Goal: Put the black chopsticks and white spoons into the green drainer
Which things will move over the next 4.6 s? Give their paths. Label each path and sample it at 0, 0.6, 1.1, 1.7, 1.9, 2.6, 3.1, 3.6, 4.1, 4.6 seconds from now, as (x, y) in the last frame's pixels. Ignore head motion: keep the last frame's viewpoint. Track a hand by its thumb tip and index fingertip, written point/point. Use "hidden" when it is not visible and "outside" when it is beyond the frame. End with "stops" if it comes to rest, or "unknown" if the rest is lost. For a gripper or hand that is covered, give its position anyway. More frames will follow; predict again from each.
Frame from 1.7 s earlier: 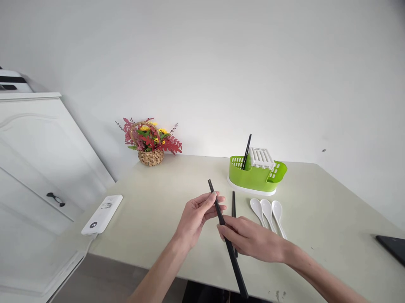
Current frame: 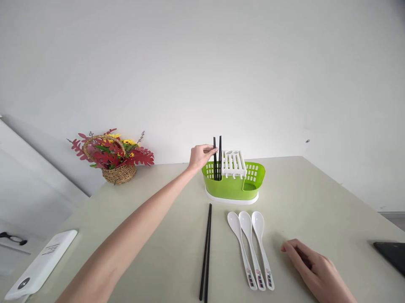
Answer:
pair of black chopsticks: (206, 252) (206, 252) (182, 247) (170, 270) (176, 264) (185, 242) (183, 153) (213, 160) (213, 163) hidden
left hand: (222, 150)/(218, 151) (209, 208)/(201, 208) (195, 248)/(201, 246) (171, 246)/(180, 238) (173, 246)/(181, 239) (172, 224)/(179, 219) (181, 145)/(181, 145) (218, 157)/(214, 157) (185, 175)/(186, 178) (169, 220)/(175, 225)
right hand: (284, 250)/(286, 260) (285, 251)/(285, 259) (284, 256)/(284, 262) outside/(209, 283) (200, 286)/(200, 290) (214, 269)/(212, 279) (300, 252)/(293, 244) (300, 257)/(295, 249) (291, 253)/(287, 248) (253, 233)/(263, 241)

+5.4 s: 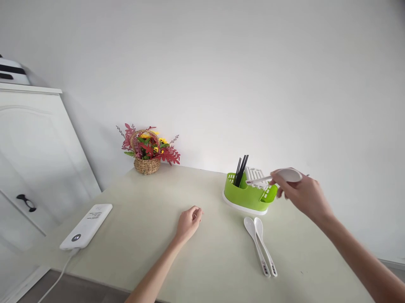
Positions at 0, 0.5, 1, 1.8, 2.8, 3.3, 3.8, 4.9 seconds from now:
white spoon: (275, 177) (241, 184) (241, 188) (245, 188) stops
white spoon: (264, 245) (264, 245) (264, 245) (264, 245) (264, 242) (264, 242) (265, 245) (239, 174)
right hand: (272, 176)/(271, 182) (239, 183)/(239, 184) (239, 188)/(242, 187) (250, 191)/(245, 184) (258, 222)/(260, 218) (253, 220)/(259, 225) (263, 223)/(267, 232) (245, 168)/(242, 168)

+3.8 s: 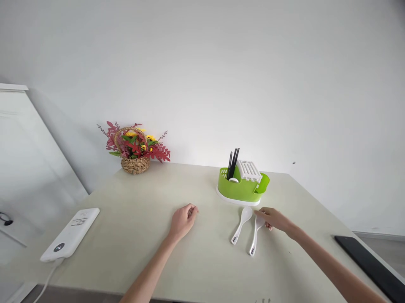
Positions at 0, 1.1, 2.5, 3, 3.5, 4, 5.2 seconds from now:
white spoon: (256, 232) (229, 166) (228, 177) stops
white spoon: (241, 225) (241, 225) (241, 225) (243, 226) (226, 208) (211, 167) (217, 166)
right hand: (254, 212)/(258, 219) (234, 160)/(231, 161) (268, 216)/(248, 211) (263, 224)/(243, 215) (234, 219)/(233, 220) (210, 167)/(204, 169) (222, 166)/(219, 164)

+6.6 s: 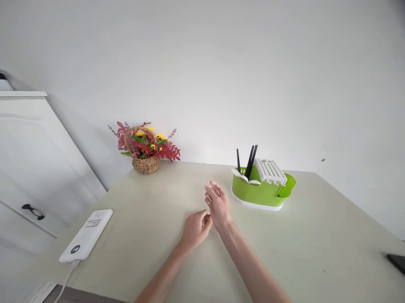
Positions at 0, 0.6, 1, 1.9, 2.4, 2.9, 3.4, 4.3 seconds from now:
green utensil drainer: (261, 189) (261, 189) (261, 187) (264, 186) (287, 183) (301, 181) stops
left hand: (211, 216)/(211, 225) (213, 216)/(213, 224) (213, 216)/(213, 224) (212, 216)/(212, 224) (213, 216)/(213, 224) (215, 215)/(214, 223) (211, 205)/(211, 212) (211, 190)/(212, 198)
right hand: (208, 185)/(212, 183) (280, 208)/(283, 194) (276, 208)/(275, 193) (275, 201)/(281, 193) (297, 198)/(304, 191) (301, 196)/(327, 193) (271, 212)/(271, 202) (248, 207)/(253, 195)

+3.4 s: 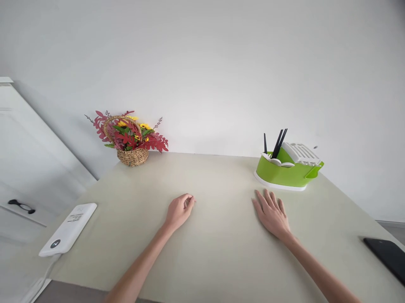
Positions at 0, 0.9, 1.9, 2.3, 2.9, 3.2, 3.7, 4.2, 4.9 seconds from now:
green utensil drainer: (287, 171) (287, 171) (287, 171) (287, 171) (284, 170) (285, 171) (288, 177) (292, 179) (286, 179)
left hand: (194, 198)/(195, 205) (196, 183)/(197, 190) (192, 187)/(193, 194) (193, 209)/(193, 219) (192, 222)/(191, 235) (191, 220)/(190, 232) (188, 220)/(189, 235) (190, 229)/(191, 243) (193, 229)/(194, 239)
right hand: (255, 201)/(257, 191) (233, 197)/(240, 186) (234, 199)/(238, 187) (251, 204)/(250, 193) (301, 192)/(303, 175) (299, 193)/(302, 175) (299, 199)/(304, 180) (299, 200)/(304, 185) (290, 208)/(297, 186)

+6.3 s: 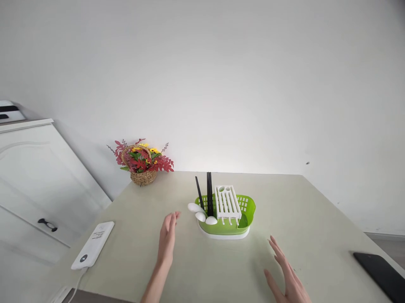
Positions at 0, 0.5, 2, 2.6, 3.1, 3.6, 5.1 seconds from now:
bundle of black chopsticks: (209, 196) (208, 196) (148, 216) (134, 237) (139, 233) stops
white spoon: (201, 217) (201, 217) (201, 217) (201, 217) (201, 217) (201, 217) (207, 223)
left hand: (174, 214)/(180, 213) (212, 187)/(208, 183) (162, 190)/(156, 194) (159, 213)/(155, 212) (159, 208)/(156, 206) (162, 204)/(157, 202) (220, 232)/(216, 223)

